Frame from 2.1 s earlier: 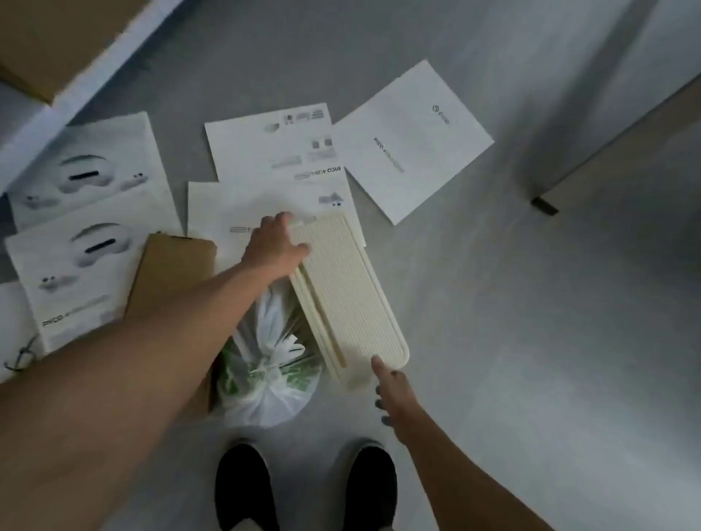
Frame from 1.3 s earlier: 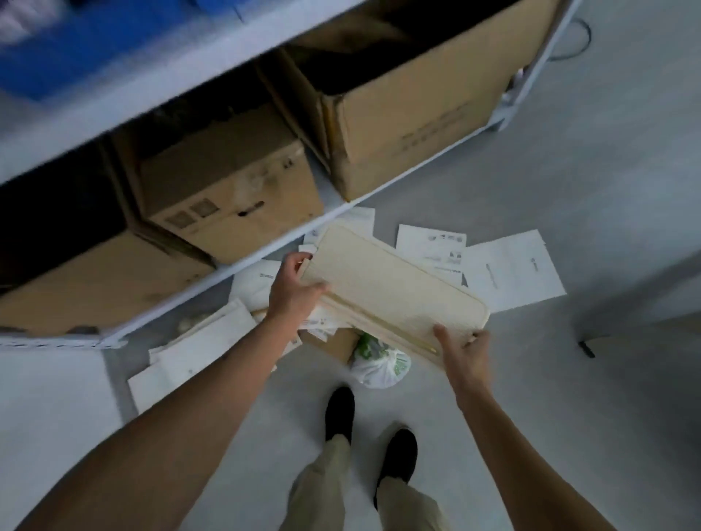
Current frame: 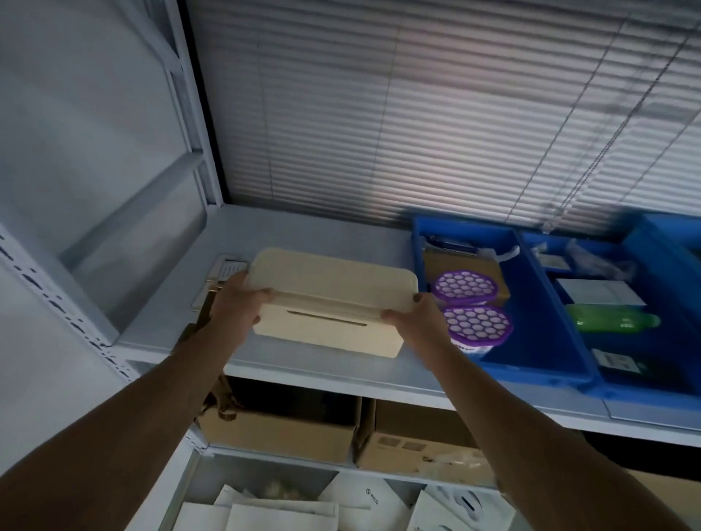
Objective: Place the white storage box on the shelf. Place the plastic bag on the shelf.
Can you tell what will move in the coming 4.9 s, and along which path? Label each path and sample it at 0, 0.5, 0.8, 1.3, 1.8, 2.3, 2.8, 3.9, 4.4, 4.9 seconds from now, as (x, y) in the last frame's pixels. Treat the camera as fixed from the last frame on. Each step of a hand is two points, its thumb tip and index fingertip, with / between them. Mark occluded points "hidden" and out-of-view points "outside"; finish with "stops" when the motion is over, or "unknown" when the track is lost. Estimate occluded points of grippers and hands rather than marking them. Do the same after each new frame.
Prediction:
white lidded storage box: (331, 298) (343, 264) (350, 234) (354, 223) stops
white and green plastic bag: outside outside outside outside outside outside outside outside (346, 384) (339, 302)
left hand: (276, 288)/(256, 269) (298, 258)/(263, 246) (314, 225)/(281, 218) (312, 218)/(291, 213) (338, 321)/(340, 315) outside outside outside (335, 427)/(340, 402) (350, 336)/(349, 341)
right hand: (380, 312)/(410, 299) (372, 293)/(394, 265) (380, 259)/(396, 233) (392, 246)/(404, 222) (393, 308)/(387, 314) outside outside outside (350, 325)/(352, 307) (358, 273)/(341, 269)

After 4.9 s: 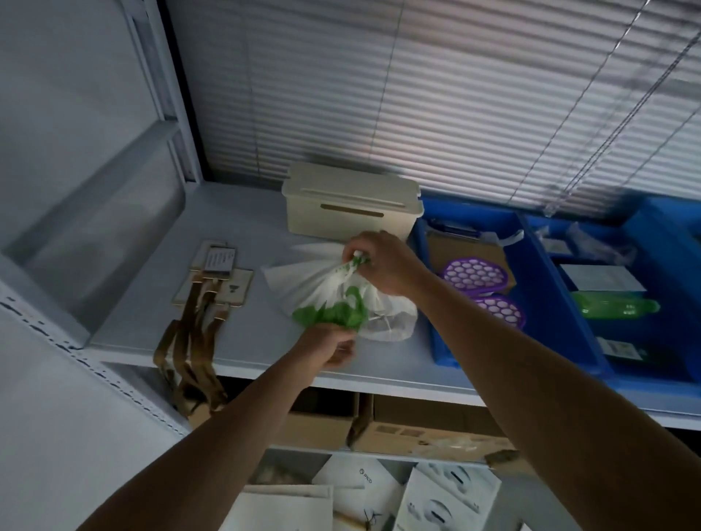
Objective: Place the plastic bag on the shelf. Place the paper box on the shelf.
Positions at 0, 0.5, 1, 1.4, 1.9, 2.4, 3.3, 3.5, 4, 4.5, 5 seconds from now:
white and green plastic bag: (342, 296) (342, 287) (344, 247) (345, 251) (342, 245) stops
left hand: (356, 333)/(355, 339) (327, 323)/(301, 266) (333, 280)/(310, 235) (332, 295)/(315, 265) outside outside outside outside outside outside outside
right hand: (365, 264)/(346, 261) (350, 347)/(375, 293) (362, 301)/(376, 256) (382, 315)/(384, 297) outside outside outside outside outside outside outside

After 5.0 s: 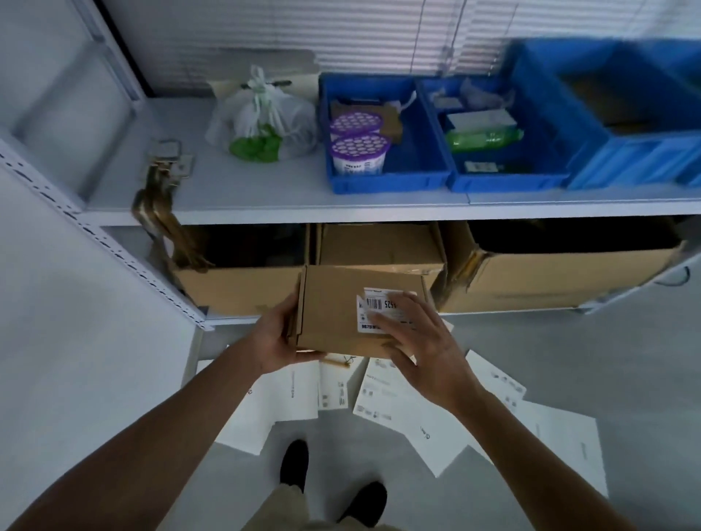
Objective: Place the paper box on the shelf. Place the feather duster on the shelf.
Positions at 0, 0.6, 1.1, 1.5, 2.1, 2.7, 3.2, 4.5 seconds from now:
small brown cardboard box: (359, 310) (288, 217) (263, 153) (266, 159) (274, 161) (279, 158) (288, 162) (288, 162)
small brown cardboard box: (332, 325) (276, 249) (255, 176) (261, 183) (269, 185) (275, 183) stops
feather duster with wooden handle: (332, 362) (332, 362) (332, 362) (332, 362) (332, 362) (332, 362) (332, 362) (329, 331)
left hand: (298, 290)/(324, 305) (206, 198)/(245, 213) (223, 147)/(229, 157) (218, 164)/(225, 168) (225, 165)/(231, 174) (232, 164)/(237, 174) (245, 297)/(249, 294) (293, 387)/(294, 387)
right hand: (386, 343)/(376, 317) (313, 208)/(316, 211) (277, 145)/(281, 149) (290, 158)/(292, 161) (302, 163)/(305, 169) (306, 163)/(314, 170) (314, 286)/(309, 292) (374, 366)/(372, 363)

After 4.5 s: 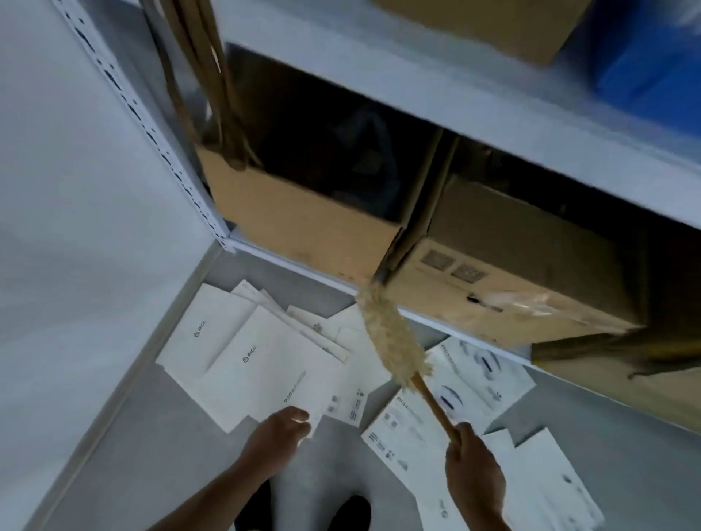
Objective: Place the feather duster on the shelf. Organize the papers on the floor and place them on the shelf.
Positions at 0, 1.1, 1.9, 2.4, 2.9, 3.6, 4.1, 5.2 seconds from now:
feather duster with wooden handle: (403, 356) outside outside outside hidden hidden hidden hidden
white PICO logo paper sleeve: (274, 370) (274, 370) (274, 370) (274, 370) (274, 370) (294, 359) (275, 339) (288, 368)
white PICO logo paper sleeve: (203, 339) (203, 339) (203, 339) (203, 339) (203, 339) (203, 339) (221, 311) hidden
white PICO logo paper sleeve: hidden hidden hidden hidden hidden (194, 381) (194, 381) (219, 375)
left hand: (307, 424)/(308, 417) outside outside (129, 300)/(142, 300) (248, 401)/(244, 410) (236, 381)/(233, 385) (223, 357)/(216, 352) (218, 339)/(193, 329)
right hand: (452, 444)/(448, 435) outside outside (249, 316)/(243, 328) (309, 385)/(316, 376) (328, 347)/(328, 341) (306, 315)/(313, 304) (322, 352)/(324, 349)

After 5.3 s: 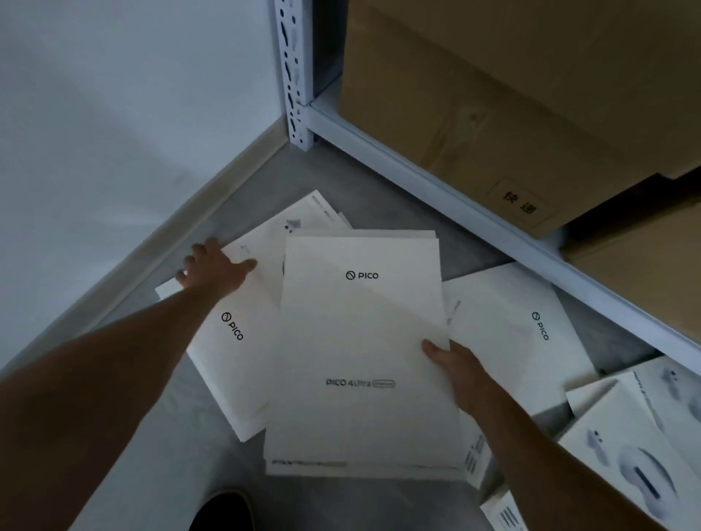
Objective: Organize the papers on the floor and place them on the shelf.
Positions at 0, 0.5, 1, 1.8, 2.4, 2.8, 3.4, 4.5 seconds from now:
white PICO logo paper sleeve: (361, 345) (303, 331) (311, 341) (313, 353) (387, 362) (371, 348) (296, 285) (530, 441)
white PICO logo paper sleeve: (241, 334) (288, 473) hidden hidden hidden hidden hidden hidden
white printed paper sleeve: (473, 449) (473, 449) (473, 449) (451, 386) (489, 329) hidden hidden hidden
white PICO logo paper sleeve: (515, 334) (515, 334) (515, 334) (515, 334) (515, 334) (499, 344) (484, 332) hidden
left hand: (257, 264)/(212, 246) (263, 276)/(237, 296) (263, 297)/(270, 311) (257, 339)/(267, 333) (301, 325)/(316, 334) (305, 326)/(314, 314) (237, 257)/(254, 251) (432, 350)/(438, 365)
right hand: (415, 339)/(416, 343) (361, 350)/(369, 355) (380, 334)/(380, 309) (444, 347)/(480, 308) (455, 349)/(438, 356) (511, 387)/(499, 399) (530, 381)/(550, 376) (518, 455)/(548, 419)

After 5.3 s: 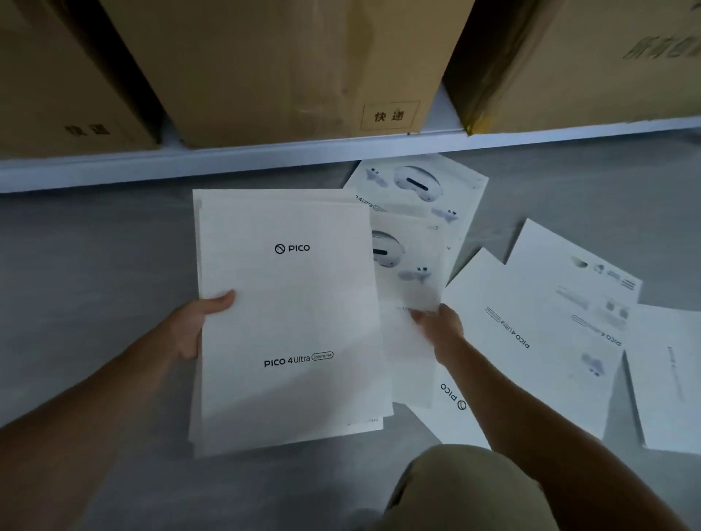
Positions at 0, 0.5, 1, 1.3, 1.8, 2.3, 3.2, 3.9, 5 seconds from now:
white PICO logo paper sleeve: (294, 323) (302, 307) (285, 306) (282, 310) (318, 276) hidden hidden hidden hidden
paper sleeve with headset picture: (422, 195) (422, 195) (415, 224) (465, 253) (425, 287) (413, 326) (386, 328) (407, 330) hidden
white PICO logo paper sleeve: (498, 345) (498, 345) (498, 345) (498, 345) (498, 345) (498, 345) (549, 355) (602, 340) (653, 316)
white printed paper sleeve: (578, 307) (578, 307) (578, 307) (578, 307) (578, 307) (578, 307) (578, 307) (640, 256) (649, 210)
left hand: (236, 298)/(251, 309) (239, 295)/(257, 303) (230, 282)/(244, 296) (219, 292)/(235, 295) (318, 255)/(333, 263) (369, 252)/(389, 272) (368, 282)/(371, 281) (396, 282)/(402, 285) (568, 247)/(557, 270)
right hand: (411, 312)/(419, 315) (414, 276)/(409, 294) (413, 257)/(428, 265) (507, 294)/(511, 285) (514, 327)/(510, 311) (483, 368)/(484, 343) (544, 375)/(564, 386) (621, 366)/(623, 363) (647, 368)/(659, 336)

